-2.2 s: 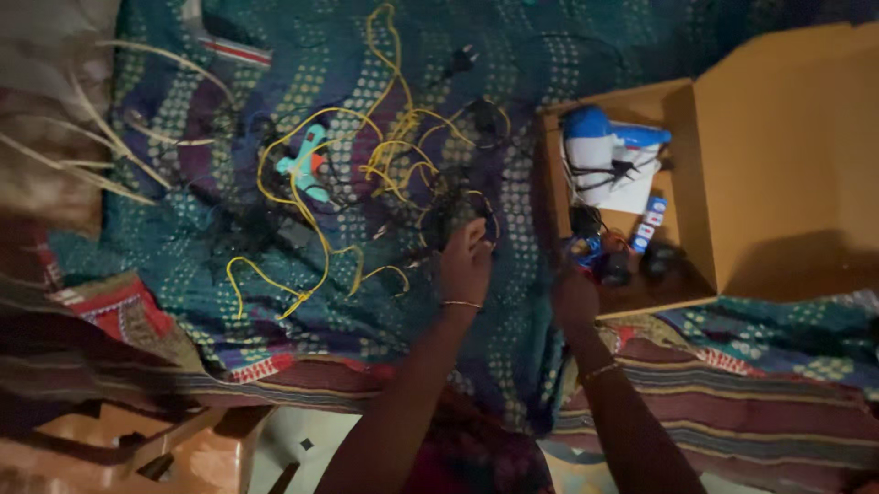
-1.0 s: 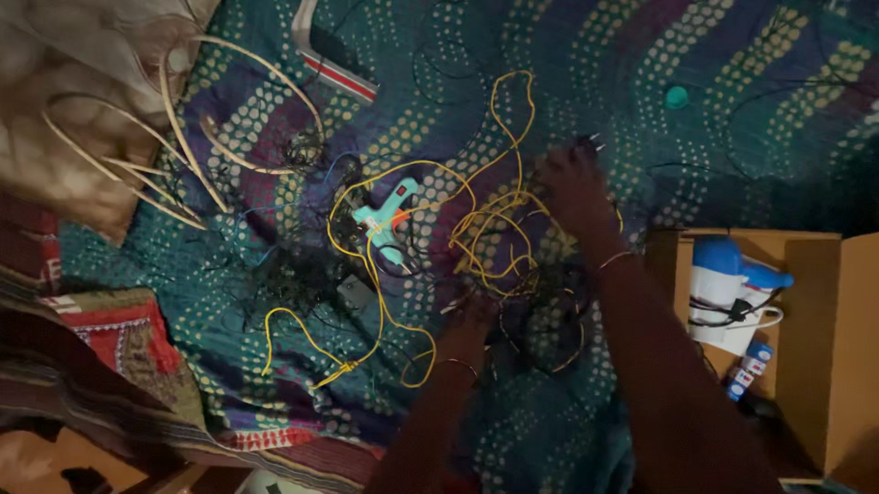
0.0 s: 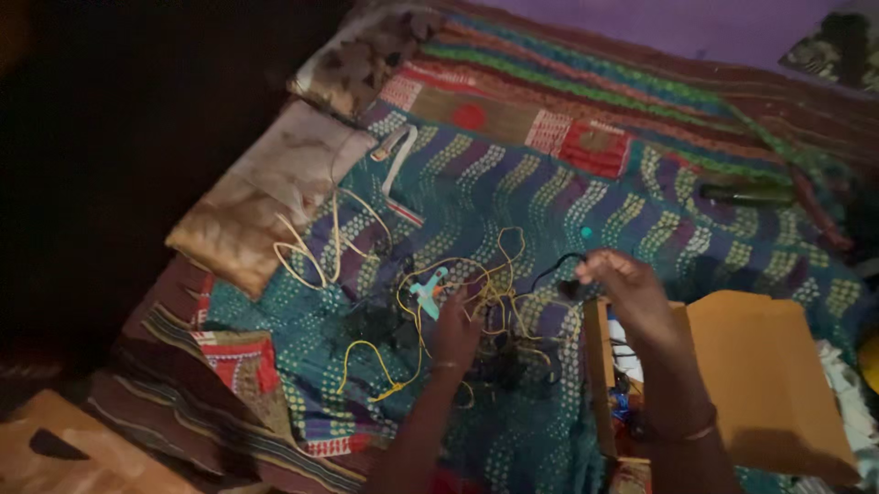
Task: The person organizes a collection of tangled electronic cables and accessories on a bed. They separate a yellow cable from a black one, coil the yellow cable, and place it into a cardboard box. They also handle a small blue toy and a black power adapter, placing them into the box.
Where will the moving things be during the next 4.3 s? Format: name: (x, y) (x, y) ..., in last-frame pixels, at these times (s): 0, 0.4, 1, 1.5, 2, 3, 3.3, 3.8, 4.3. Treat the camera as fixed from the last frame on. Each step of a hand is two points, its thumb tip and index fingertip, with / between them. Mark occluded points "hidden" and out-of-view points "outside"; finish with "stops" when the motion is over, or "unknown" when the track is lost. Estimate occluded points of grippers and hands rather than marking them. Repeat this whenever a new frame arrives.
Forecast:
turquoise glue gun with black cord: (427, 292) (427, 292) (475, 336) (499, 331) hidden hidden (493, 335) (506, 333) (519, 332)
long yellow cable: (474, 299) (482, 324) (512, 303) (519, 311) (534, 310) (475, 344) (514, 415) (529, 471) (522, 447)
left hand: (481, 315)/(469, 289) (531, 299)/(537, 277) (579, 179)/(569, 192) (530, 266)/(519, 231) (555, 309)/(553, 287) (563, 254)/(549, 250) (509, 182)/(498, 178) (564, 196)/(563, 205) (527, 215)/(526, 219)
right hand: (598, 264)/(588, 275) outside (577, 282)/(593, 248) (610, 216)/(585, 227) (610, 233)/(589, 247) (576, 266)/(560, 260) (611, 252)/(606, 261) (548, 249)/(550, 235) (586, 245)/(588, 233)

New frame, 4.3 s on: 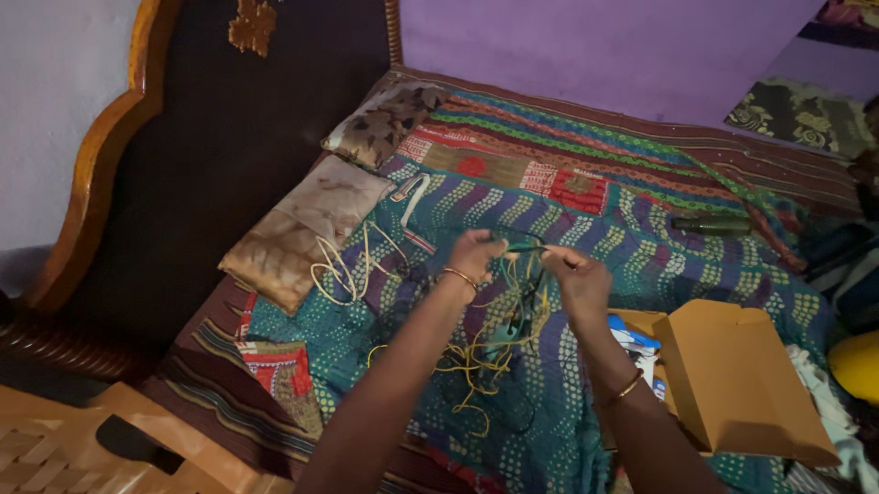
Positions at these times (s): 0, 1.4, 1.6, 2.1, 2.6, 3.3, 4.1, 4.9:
turquoise glue gun with black cord: (503, 336) (521, 271) (506, 276) (504, 268) (554, 251) (521, 259) (486, 239) (531, 247)
long yellow cable: (488, 336) (512, 310) (481, 320) (498, 372) stops
left hand: (505, 241)/(505, 245) (510, 263)/(509, 250) (494, 265)/(484, 254) (466, 263)/(456, 258) (491, 273)/(484, 268) (510, 262)/(520, 268) (485, 249)/(476, 246) (509, 251)/(519, 258)
right hand: (548, 257)/(550, 251) (638, 205)/(625, 211) (609, 247)/(598, 250) (543, 291)/(539, 285) (567, 243)/(552, 249) (591, 258)/(581, 247) (543, 288)/(537, 298) (550, 260)/(537, 259)

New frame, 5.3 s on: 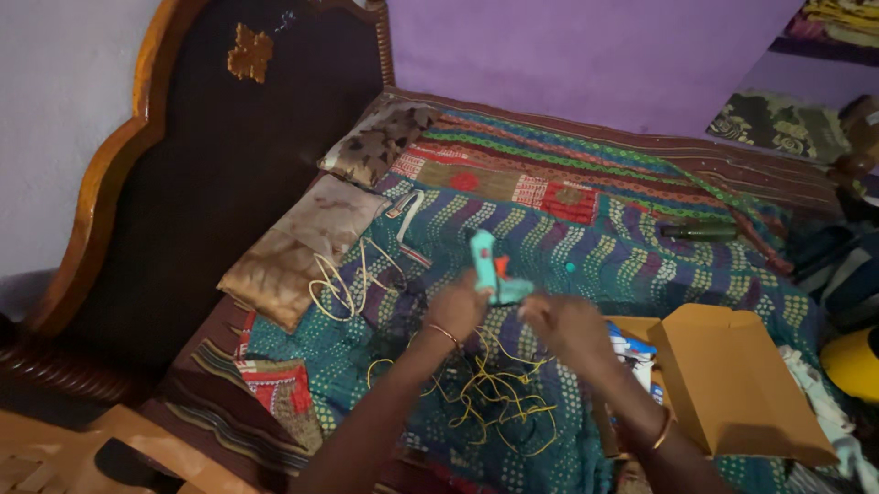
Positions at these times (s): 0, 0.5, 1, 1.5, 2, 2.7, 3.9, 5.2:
turquoise glue gun with black cord: (493, 276) (476, 221) (531, 296) (478, 254) (503, 273) (543, 303) (499, 289) (654, 447)
left hand: (487, 292)/(476, 276) (460, 238)/(467, 244) (518, 307)/(522, 294) (470, 256)/(468, 261) (508, 284)/(482, 265) (517, 314)/(527, 283) (495, 305)/(481, 269) (574, 457)/(578, 451)
right hand: (523, 312)/(530, 312) (523, 287)/(513, 300) (570, 236)/(564, 236) (514, 308)/(512, 312) (528, 275)/(527, 278) (556, 263)/(551, 265) (517, 319)/(505, 323) (633, 458)/(635, 452)

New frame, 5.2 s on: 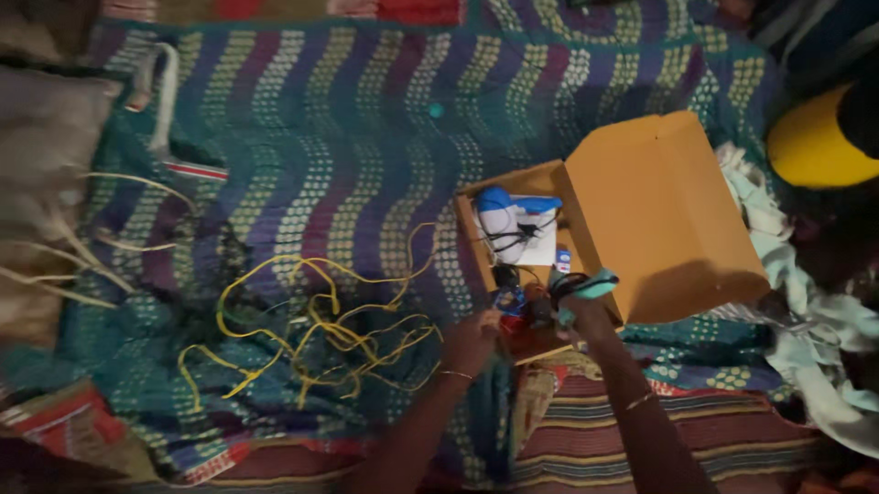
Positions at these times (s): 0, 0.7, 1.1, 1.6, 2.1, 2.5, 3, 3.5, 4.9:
turquoise glue gun with black cord: (582, 288) (555, 247) (554, 239) (553, 234) (560, 232) stops
black charger with wrapped cord: (540, 314) (540, 314) (540, 314) (540, 314) (540, 314) (540, 314) (553, 326) (568, 316) (558, 323)
left hand: (494, 326)/(499, 315) (512, 267)/(523, 257) (512, 275)/(520, 261) (514, 290)/(523, 261) (508, 337)/(505, 297) (516, 327)/(511, 308) (529, 302)/(533, 283) (535, 297)/(541, 284) (549, 350)/(556, 335)
right hand: (560, 302)/(563, 290) (560, 260)/(558, 250) (560, 242)/(562, 238) (539, 271)/(557, 230) (506, 317)/(507, 283) (515, 338)/(505, 302) (557, 334)/(548, 321) (594, 320)/(592, 302) (579, 327)/(584, 293)

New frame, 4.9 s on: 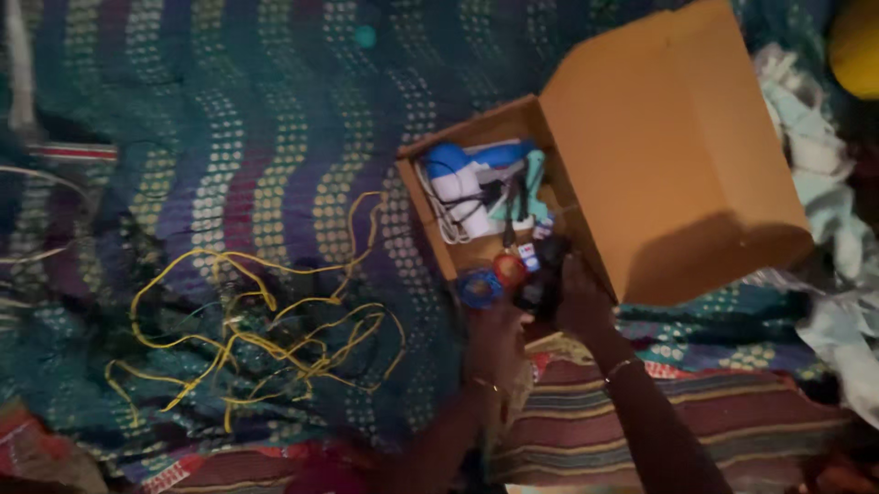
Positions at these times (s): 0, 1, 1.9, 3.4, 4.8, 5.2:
long yellow cable: (251, 327) (254, 310) outside outside outside hidden
black power adapter with thin tangled cable: (265, 351) (265, 351) outside (124, 490) outside outside
left hand: (517, 337)/(527, 320) (305, 339)/(311, 340) outside outside outside outside
right hand: (566, 294)/(575, 253) (333, 332)/(334, 307) unknown

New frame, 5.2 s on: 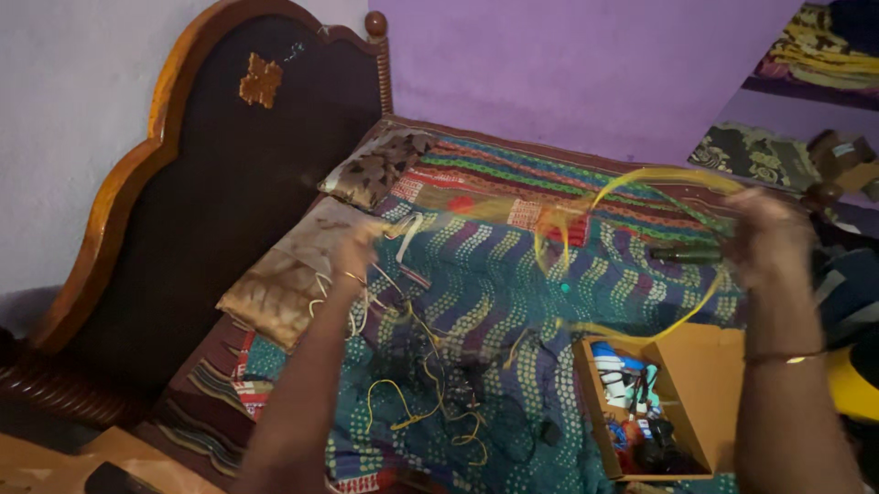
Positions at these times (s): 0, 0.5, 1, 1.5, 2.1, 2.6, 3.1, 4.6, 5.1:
long yellow cable: (570, 226) (521, 291) (447, 276) (452, 244) (388, 246) (490, 222) (444, 224) (509, 256) (513, 258)
left hand: (373, 237)/(381, 235) (528, 372)/(542, 314) (426, 150)/(451, 169) (393, 125)/(419, 120) (427, 161)/(455, 173) (382, 176)/(423, 178) (515, 270)/(509, 247) (501, 238)/(509, 224) (520, 233)/(520, 228)
right hand: (742, 201)/(735, 206) (562, 206)/(551, 219) (492, 307)/(482, 283) (533, 242)/(528, 242) (463, 295)/(472, 260) (507, 216)/(512, 219) (483, 155)/(488, 131) (553, 185)/(545, 188) (593, 239)/(587, 273)

